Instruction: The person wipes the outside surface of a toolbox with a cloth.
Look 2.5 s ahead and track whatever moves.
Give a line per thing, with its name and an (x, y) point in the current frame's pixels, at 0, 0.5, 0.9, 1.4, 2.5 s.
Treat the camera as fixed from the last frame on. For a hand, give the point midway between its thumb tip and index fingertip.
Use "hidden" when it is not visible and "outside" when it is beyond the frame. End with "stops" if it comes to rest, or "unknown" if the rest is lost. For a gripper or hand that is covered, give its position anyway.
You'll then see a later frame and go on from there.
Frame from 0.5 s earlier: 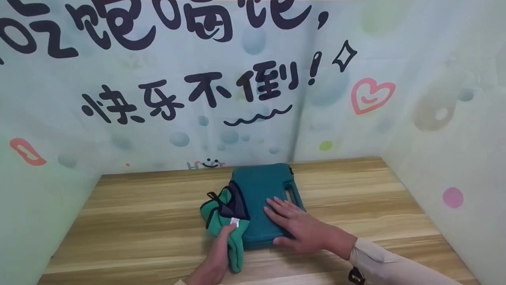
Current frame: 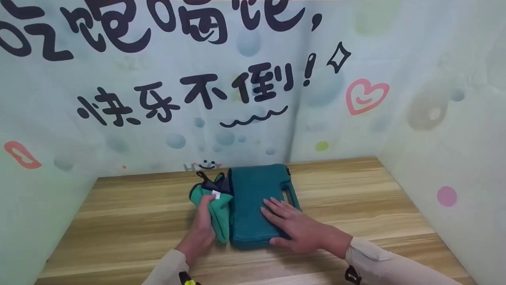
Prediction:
green cloth with black trim: (214, 204) (220, 186) (242, 180) (259, 180) hidden
left hand: (213, 189) (218, 169) (245, 166) (268, 173) unknown
right hand: (264, 219) (253, 198) (239, 189) (270, 175) unknown

